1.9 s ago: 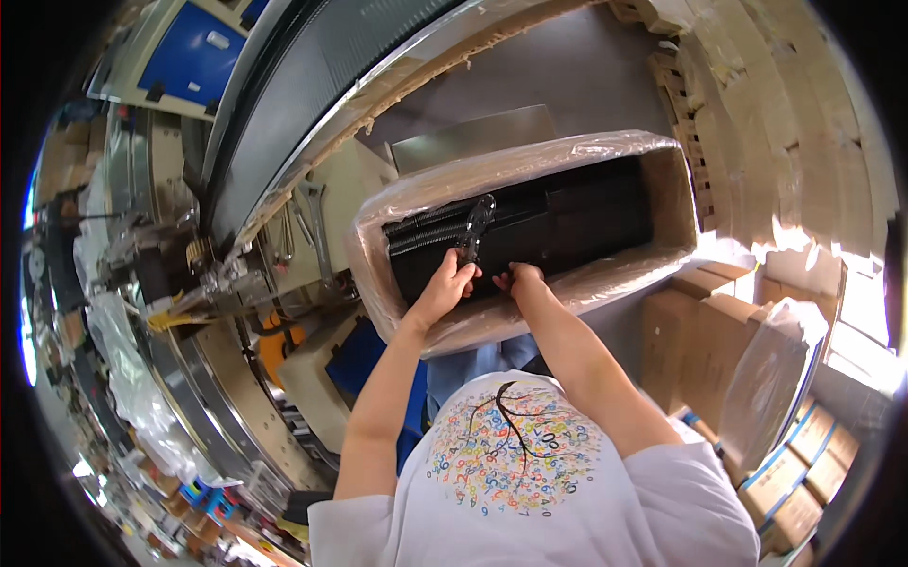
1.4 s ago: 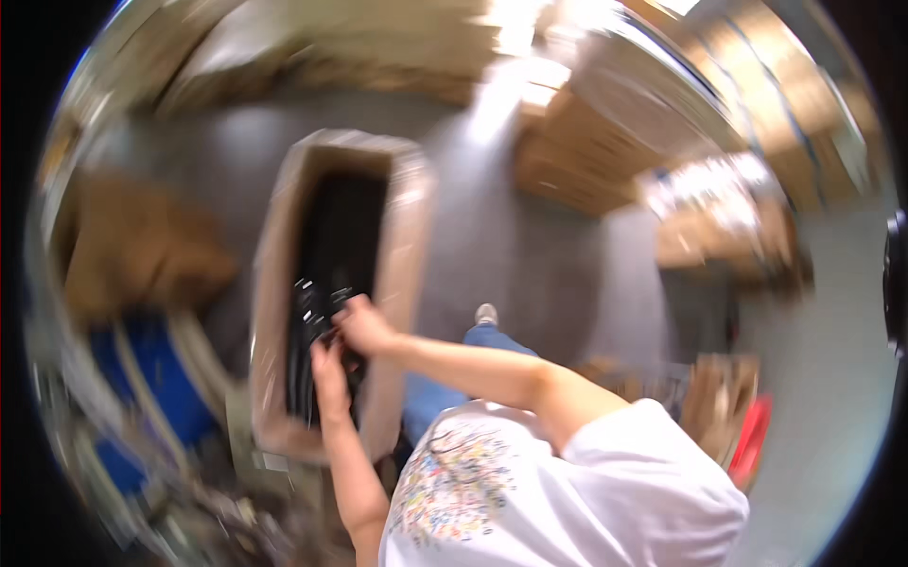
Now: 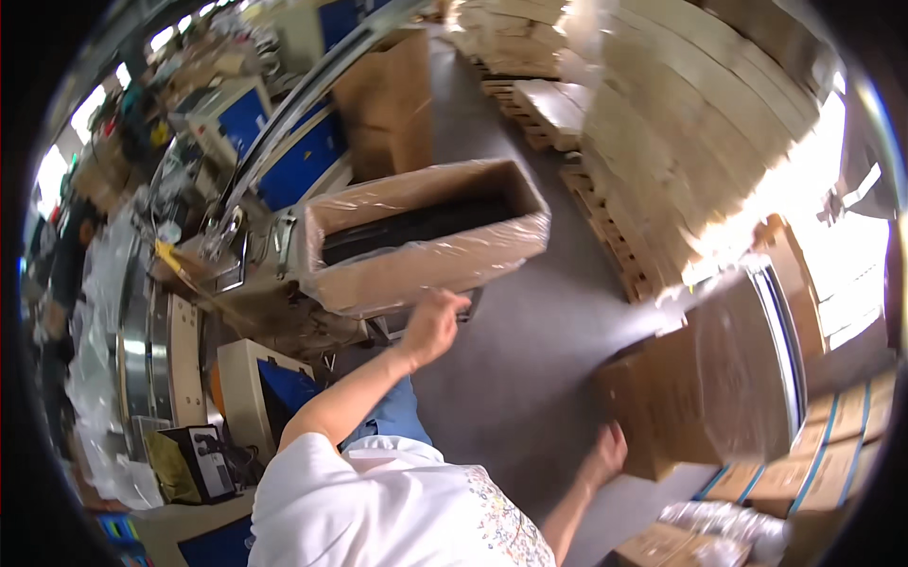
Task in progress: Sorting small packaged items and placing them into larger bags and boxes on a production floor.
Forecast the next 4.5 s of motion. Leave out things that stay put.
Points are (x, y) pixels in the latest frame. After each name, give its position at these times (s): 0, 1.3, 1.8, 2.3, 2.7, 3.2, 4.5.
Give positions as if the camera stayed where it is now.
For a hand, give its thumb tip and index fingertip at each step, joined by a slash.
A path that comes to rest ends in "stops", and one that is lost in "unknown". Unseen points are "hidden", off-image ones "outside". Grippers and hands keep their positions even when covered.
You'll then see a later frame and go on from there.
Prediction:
stack of black plastic cutlery: hidden hidden (436, 165) (420, 8) (421, 16) hidden hidden
left hand: (453, 314)/(464, 302) (414, 280)/(417, 261) (410, 186)/(427, 193) (391, 6)/(404, 6) (404, 11)/(408, 2) (374, 143)/(374, 124) (380, 291)/(380, 278)
right hand: (610, 430)/(617, 425) (417, 250)/(432, 235) (425, 129)/(412, 141) outside (396, 18)/outside (388, 65)/(404, 51) (395, 245)/(410, 237)

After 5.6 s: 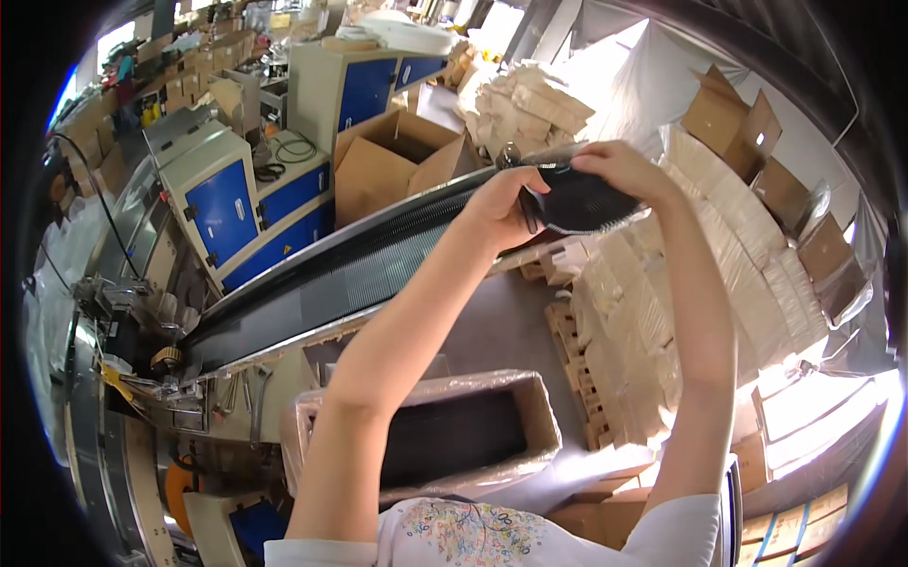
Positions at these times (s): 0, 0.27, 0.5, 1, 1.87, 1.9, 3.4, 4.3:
long plastic-lined cardboard box: (426, 437) (426, 437) (426, 437) (426, 437) (403, 437) (402, 438) (415, 448) (421, 437)
stack of black plastic cutlery: (579, 198) (564, 196) (559, 200) hidden hidden hidden hidden hidden
stack of black plastic cutlery: hidden hidden hidden hidden hidden hidden (499, 401) (416, 449)
left hand: (545, 192)/(553, 178) (559, 198)/(558, 174) (551, 190)/(553, 171) (513, 281)/(500, 222) (340, 479)/(308, 468) (340, 479)/(309, 468) (352, 415)/(333, 411) (521, 484)/(509, 490)
right hand: (577, 167)/(577, 171) (525, 170)/(568, 168) (514, 173)/(569, 146) (517, 179)/(557, 156) (345, 427)/(361, 422) (344, 428)/(361, 423) (504, 365)/(495, 375) (378, 464)/(365, 466)

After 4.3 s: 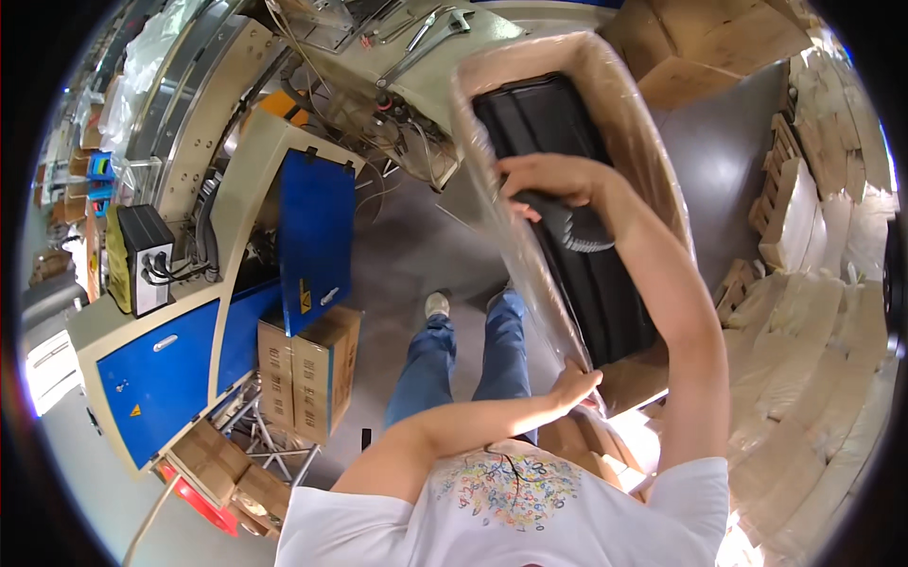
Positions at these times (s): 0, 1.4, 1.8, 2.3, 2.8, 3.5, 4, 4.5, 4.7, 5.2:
long plastic-lined cardboard box: (575, 220) (742, 201) (742, 201) (742, 201) (662, 198) (603, 219) (652, 411) hidden hidden hidden

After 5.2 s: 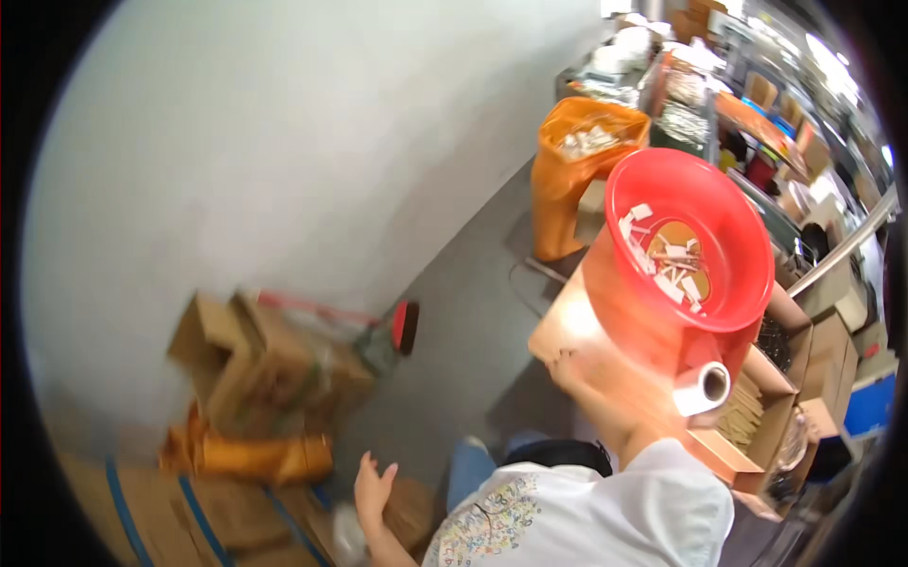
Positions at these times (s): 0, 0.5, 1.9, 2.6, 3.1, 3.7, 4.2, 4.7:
bundle of wrapped chopstick packets: hidden (680, 126) (680, 126) (682, 138) (693, 68) (650, 12) outside outside
left hand: (395, 471)/(368, 455) (359, 178)/(353, 172) (674, 111)/(670, 112) (685, 128)/(684, 140) (694, 58)/(702, 72) outside/(655, 5) outside outside
right hand: (543, 369)/(559, 360) (499, 206)/(503, 208) (658, 96)/(649, 103) (684, 140)/(685, 161) (702, 71)/(702, 79) (662, 5)/(667, 13) outside outside

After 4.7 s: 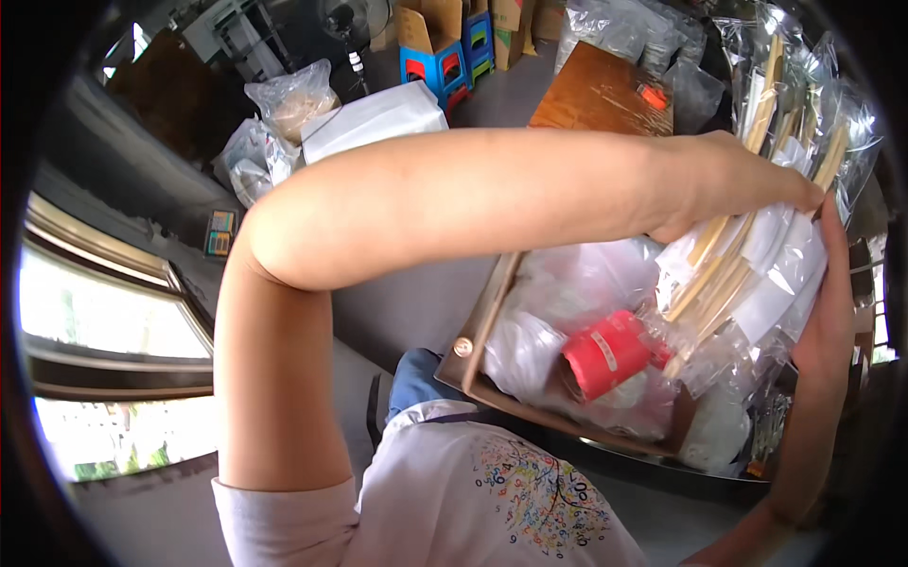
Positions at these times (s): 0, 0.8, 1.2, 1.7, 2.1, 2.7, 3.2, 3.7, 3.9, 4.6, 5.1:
bundle of wrapped chopstick packets: (759, 227) (437, 120) (456, 92) (483, 14) outside (663, 45) (752, 125) (737, 176) (744, 170) (743, 171) hidden
left hand: (804, 200)/(788, 217) (408, 129)/(431, 137) (441, 90)/(449, 91) (482, 14)/(481, 17) outside (647, 35)/(656, 43) (745, 109)/(749, 124) (743, 169)/(735, 174) (741, 157)/(740, 153) (737, 151)/(733, 150) (745, 146)/(745, 146)
right hand: (824, 198)/(782, 180) (428, 133)/(460, 139) (454, 102)/(469, 110) (491, 11)/(491, 19) outside/(576, 6) (659, 40)/(658, 49) (749, 119)/(749, 131) (741, 173)/(738, 189) (748, 170)/(742, 185) (744, 180)/(743, 164) (760, 168)/(760, 166)

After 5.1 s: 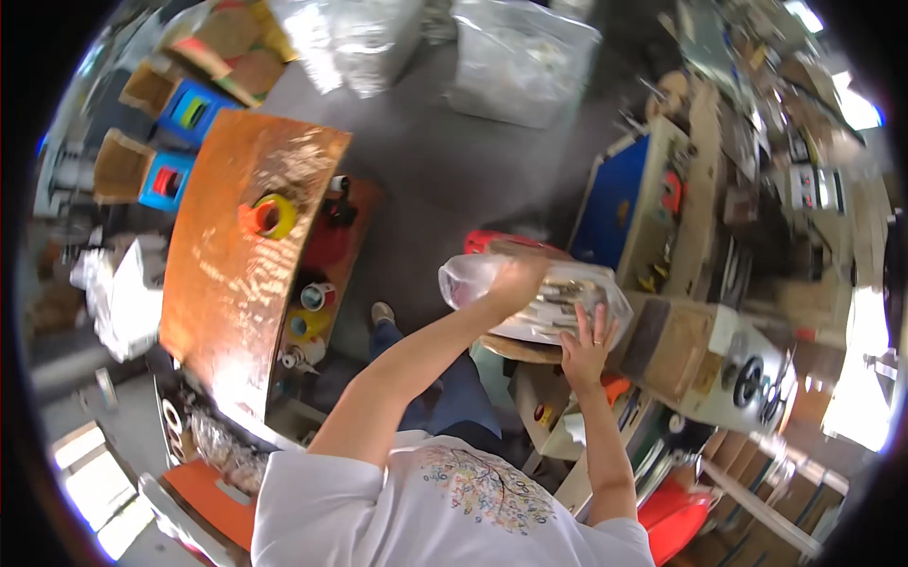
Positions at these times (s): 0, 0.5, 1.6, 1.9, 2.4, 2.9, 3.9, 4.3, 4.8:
clear plastic bag of packets: (536, 298) (239, 283) (233, 268) (229, 270) (235, 241) (205, 288) (211, 264) stops
orange tape dispenser: (268, 217) (268, 217) (159, 325) (136, 300) (129, 329) (119, 315) (168, 408) (214, 470) (196, 441)
pile of wrapped chopstick packets: (514, 546) (514, 546) (514, 546) (514, 546) (514, 546) (514, 546) (408, 531) outside outside
left hand: (538, 274)/(539, 273) (231, 329)/(222, 310) (198, 267)/(201, 260) (206, 287)/(214, 281) (203, 252)/(211, 246) (149, 326)/(149, 315) (384, 496)/(380, 503) (430, 538)/(430, 540) (213, 461)/(210, 449)
right hand: (560, 340)/(560, 336) (224, 262)/(218, 254) (152, 336)/(161, 326) (126, 311)/(137, 300) (112, 329)/(119, 325) (94, 308)/(105, 305) (140, 409)/(152, 405) (180, 472)/(205, 469) (170, 451)/(183, 426)

